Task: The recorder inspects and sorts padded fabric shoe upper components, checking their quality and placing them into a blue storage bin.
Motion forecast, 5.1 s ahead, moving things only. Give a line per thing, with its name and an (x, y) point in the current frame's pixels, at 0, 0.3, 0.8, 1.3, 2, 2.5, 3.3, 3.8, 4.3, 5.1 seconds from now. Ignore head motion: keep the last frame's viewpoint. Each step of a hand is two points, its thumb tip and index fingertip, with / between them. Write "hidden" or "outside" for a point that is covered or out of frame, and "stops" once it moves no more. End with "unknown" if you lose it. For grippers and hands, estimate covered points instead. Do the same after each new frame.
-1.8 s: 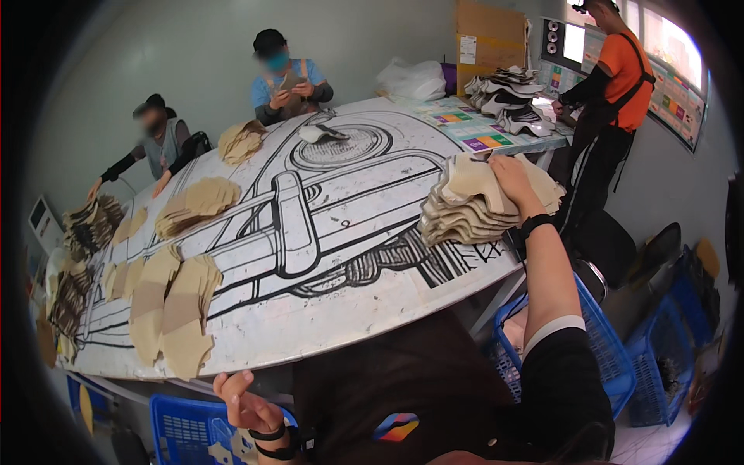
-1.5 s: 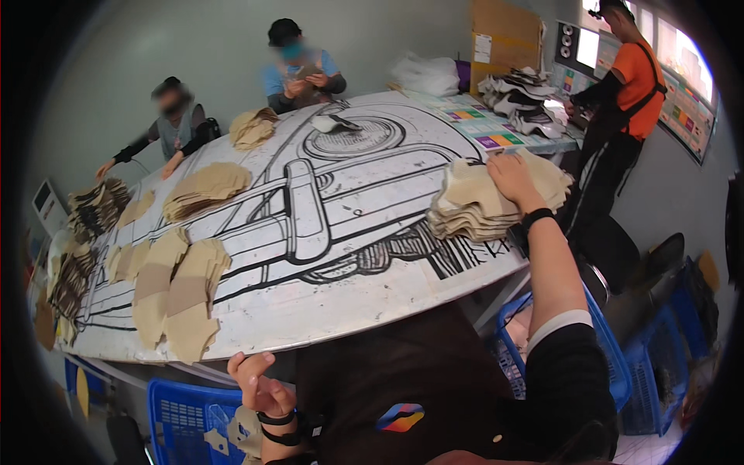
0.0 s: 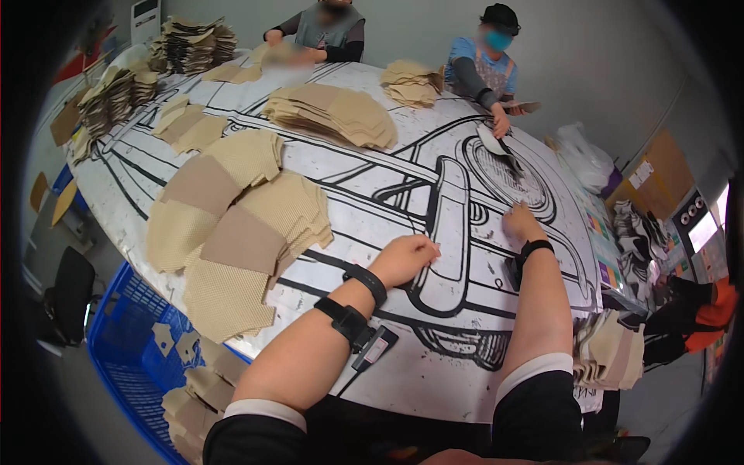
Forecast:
white shoe upper with black padded collar: (500, 157) (500, 157) (500, 157) (477, 175) (442, 219) (447, 364) (458, 367) stops
left hand: (435, 251)/(434, 257) (426, 251)/(427, 255) (414, 245)/(416, 240) (416, 254)/(418, 247) (368, 199)/(361, 182) (404, 263)/(391, 265) (440, 349)/(447, 329) (367, 312)/(366, 276) (391, 323)/(388, 295) (271, 241)/(260, 222)
right hand: (508, 215)/(513, 207) (485, 255)/(485, 258) (509, 223)/(509, 222) (511, 214)/(510, 212) (492, 268)/(500, 238) (524, 376)/(543, 348) (548, 370)/(551, 357) (523, 385)/(538, 358) (522, 384)/(530, 373) (524, 385)/(525, 382)

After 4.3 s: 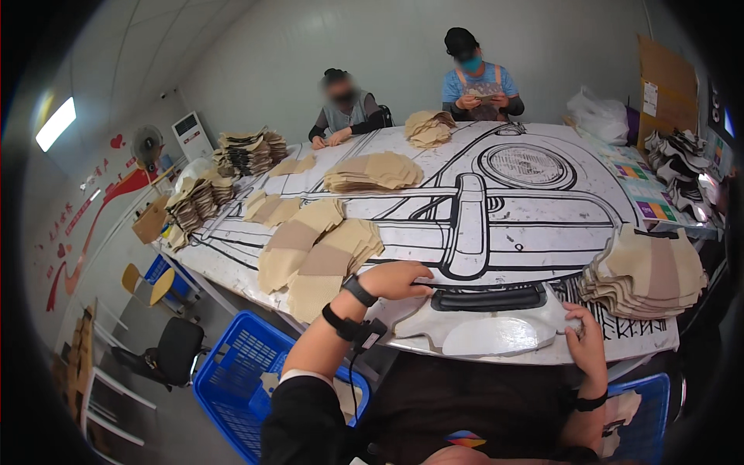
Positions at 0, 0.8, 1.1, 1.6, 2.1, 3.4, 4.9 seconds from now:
white shoe upper with black padded collar: (488, 322) (488, 321) (489, 321) (477, 293) (492, 314) (504, 314) (504, 314)
beige mesh lining with brown center panel: (327, 260) (327, 260) (342, 254) (344, 250) (343, 250) (529, 343) (404, 305)
left hand: (429, 292)/(428, 277) (346, 264)/(337, 255) (343, 260)/(340, 259) (345, 262)/(339, 262) (343, 272)/(341, 267) (496, 342)/(525, 335) (381, 332)/(387, 294)
right hand: (569, 332)/(570, 317) (571, 332)/(568, 327) (572, 328)/(569, 323) (562, 298)/(562, 282) (576, 328)/(573, 310) (551, 375)/(557, 363) (573, 379)/(574, 374)

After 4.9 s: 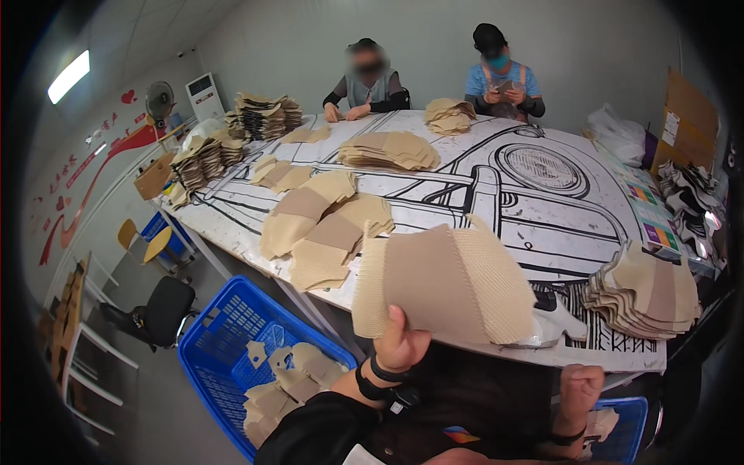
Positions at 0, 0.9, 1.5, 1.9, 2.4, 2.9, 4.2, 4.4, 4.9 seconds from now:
beige mesh lining with brown center panel: (430, 282) (377, 258) (379, 256) (418, 277) (406, 268) (492, 334) (516, 322) (517, 321) (521, 328)
left hand: (392, 310)/(402, 271) (344, 284)/(365, 253) (348, 286)/(373, 254) (381, 301)/(405, 271) (371, 302)/(394, 266) (469, 355)/(482, 313) (480, 340)/(480, 317) (482, 338)/(480, 314) (480, 348)/(480, 319)
right hand: (570, 382)/(571, 377) (658, 395)/(668, 377) (625, 382)/(640, 366) (601, 375)/(595, 374) (486, 402)/(474, 380) (475, 408)/(487, 358) (526, 351)/(540, 331) stops

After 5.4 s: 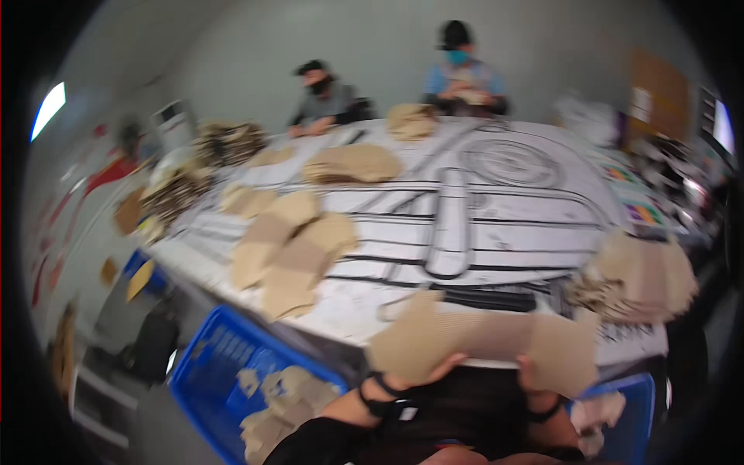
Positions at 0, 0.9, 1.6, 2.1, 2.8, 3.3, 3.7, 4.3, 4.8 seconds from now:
beige mesh lining with brown center panel: (500, 335) (483, 324) (497, 322) (493, 344) (587, 328) (593, 327) (516, 369) (561, 323) (578, 365)
left hand: (460, 355)/(457, 331) (448, 345)/(450, 322) (453, 339)/(445, 319) (449, 352)/(447, 333) (265, 436)/(206, 418) (249, 379)/(207, 343) (453, 381)/(459, 336) (313, 442)/(288, 450) (448, 412)/(457, 391)
right hand: (516, 357)/(536, 335) (507, 351)/(518, 330) (509, 344)/(512, 324) (515, 356)/(519, 345) (501, 345)/(507, 339) (497, 350)/(503, 345) (523, 370)/(528, 367) (512, 366)/(522, 342) (526, 367)/(537, 343)

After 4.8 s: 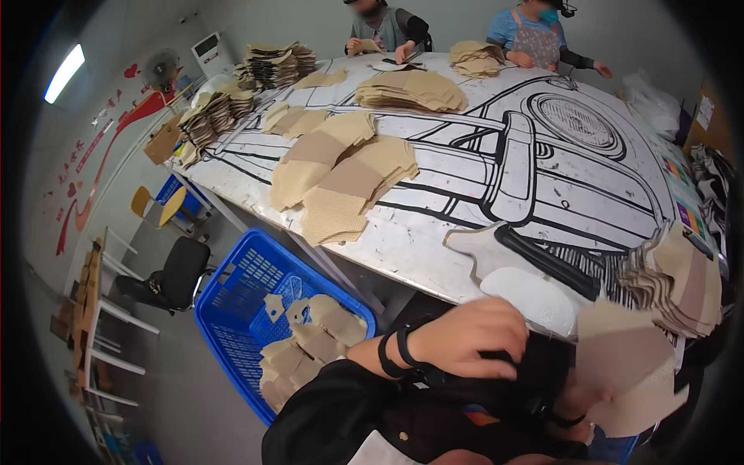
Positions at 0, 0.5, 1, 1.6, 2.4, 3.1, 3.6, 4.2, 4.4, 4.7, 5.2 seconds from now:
beige mesh lining with brown center panel: (616, 355) (563, 332) (546, 273) (552, 271) (543, 277) (542, 280) stops
left hand: (493, 377)/(509, 356) (495, 362)/(521, 318) (486, 291)/(492, 275) (513, 287)/(512, 270) (512, 291)/(513, 272) stops
right hand: (569, 342)/(585, 319) (559, 341)/(579, 313) (565, 311)/(580, 291) (563, 306)/(583, 292) (554, 309)/(576, 292) (555, 308)/(577, 291) (553, 309)/(573, 294) (554, 308)/(573, 293) (552, 310)/(571, 293) (554, 308)/(580, 292) (538, 336)/(548, 321)

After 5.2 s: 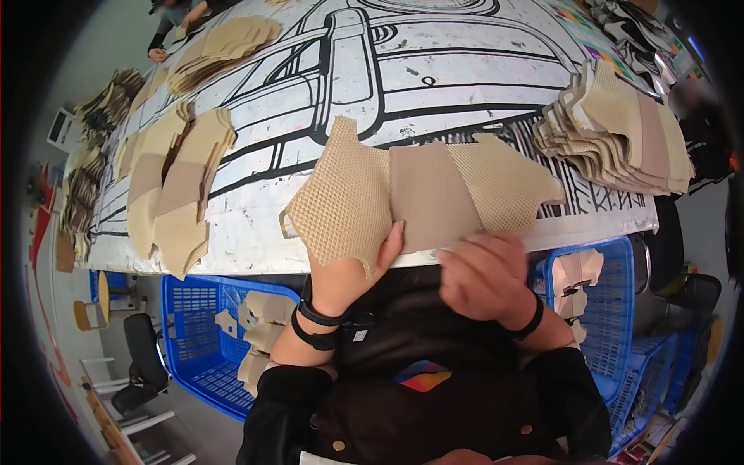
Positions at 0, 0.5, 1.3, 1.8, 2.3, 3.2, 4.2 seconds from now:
left hand: (393, 227)/(383, 208) (385, 232)/(383, 214) (341, 242)/(331, 240) (332, 242)/(316, 251) (335, 241)/(321, 248) (365, 281)/(368, 247) (470, 267)/(475, 222)
right hand: (453, 268)/(457, 249) (428, 264)/(418, 245) (421, 265)/(399, 245) (401, 276)/(389, 248) (392, 288)/(382, 251) (476, 271)/(484, 255) (511, 206)/(527, 205)

